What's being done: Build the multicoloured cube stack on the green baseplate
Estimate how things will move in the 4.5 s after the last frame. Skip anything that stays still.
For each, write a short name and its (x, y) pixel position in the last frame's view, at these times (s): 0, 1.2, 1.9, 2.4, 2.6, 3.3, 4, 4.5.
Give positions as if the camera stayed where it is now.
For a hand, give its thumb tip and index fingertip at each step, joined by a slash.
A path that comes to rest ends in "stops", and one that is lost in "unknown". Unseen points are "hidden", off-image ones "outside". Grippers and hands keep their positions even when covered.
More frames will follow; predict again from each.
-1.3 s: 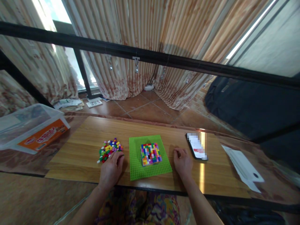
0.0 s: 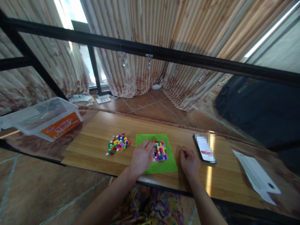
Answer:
left hand: (154, 148)/(157, 147) (153, 151)/(156, 148) (125, 150)/(127, 147) (128, 147)/(128, 145) (128, 148)/(128, 146) (130, 148)/(130, 148) (152, 148)/(154, 148) (151, 146)/(153, 141)

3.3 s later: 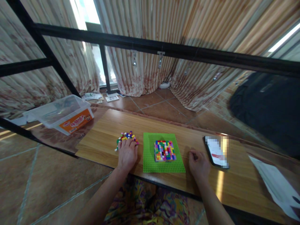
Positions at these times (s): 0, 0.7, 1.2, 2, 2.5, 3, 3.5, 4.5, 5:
small white cube: (116, 150) (116, 150) (116, 150) (116, 150) hidden hidden hidden (157, 143) (157, 142)
left hand: (137, 146)/(138, 146) (160, 147)/(161, 146) (158, 145)/(161, 140) (157, 146)/(158, 140) (119, 152)/(120, 149) (117, 150)/(119, 150) (124, 147)/(126, 147) (157, 146)/(158, 142) (160, 147)/(161, 142)

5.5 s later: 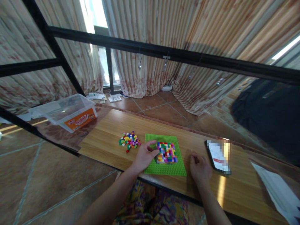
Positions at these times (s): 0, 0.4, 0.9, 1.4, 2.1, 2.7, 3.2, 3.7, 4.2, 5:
small red cube: (127, 151) (128, 152) (129, 152) (150, 149) (158, 146) hidden hidden hidden hidden hidden
left hand: (158, 151)/(157, 143) (127, 154)/(127, 153) (127, 152)/(128, 153) (149, 151)/(151, 151) (158, 147)/(158, 144) (161, 147)/(162, 142) (161, 150)/(161, 142) (159, 149)/(162, 143) (159, 149)/(159, 139) (166, 161)/(162, 144)

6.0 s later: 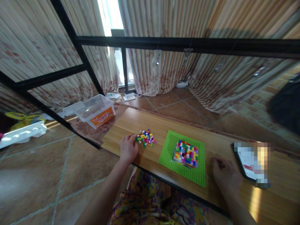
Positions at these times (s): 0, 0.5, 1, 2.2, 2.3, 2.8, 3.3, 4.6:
small green cube: (137, 141) (138, 140) (140, 139) (186, 145) (185, 144) hidden hidden hidden
left hand: (135, 142)/(137, 136) (138, 142)/(139, 140) (141, 141)/(142, 139) (185, 147)/(186, 146) (184, 147)/(186, 142) (185, 148)/(187, 143) (150, 136)/(152, 132) (142, 130)/(138, 130)

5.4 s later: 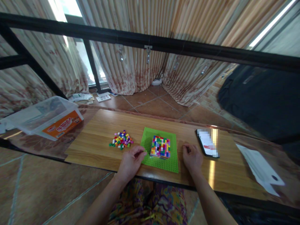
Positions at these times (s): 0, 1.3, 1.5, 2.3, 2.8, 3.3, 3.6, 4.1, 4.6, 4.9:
small green cube: (146, 153) (158, 144) (157, 143) (159, 141) (159, 141) hidden hidden hidden hidden hidden
left hand: (145, 153)/(146, 154) (158, 146)/(159, 145) (155, 143)/(157, 142) (160, 142)/(157, 142) (160, 142)/(157, 142) (140, 145)/(142, 146) (120, 152)/(120, 150) (121, 152)/(123, 148) (129, 149)/(132, 145) (129, 148)/(131, 144)

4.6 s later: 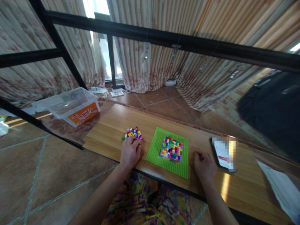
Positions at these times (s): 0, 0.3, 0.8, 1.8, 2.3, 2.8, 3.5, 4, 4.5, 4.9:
small white cube: hidden hidden hidden hidden hidden hidden hidden (146, 145) (168, 153) (172, 156)
left hand: (140, 145)/(143, 142) (140, 145)/(142, 141) (140, 143)/(142, 141) (140, 143)/(141, 141) (140, 144)/(140, 142) (141, 144)/(143, 142) (142, 145)/(144, 143) (146, 148)/(148, 145) (168, 155)/(169, 155) (172, 157)/(172, 156)

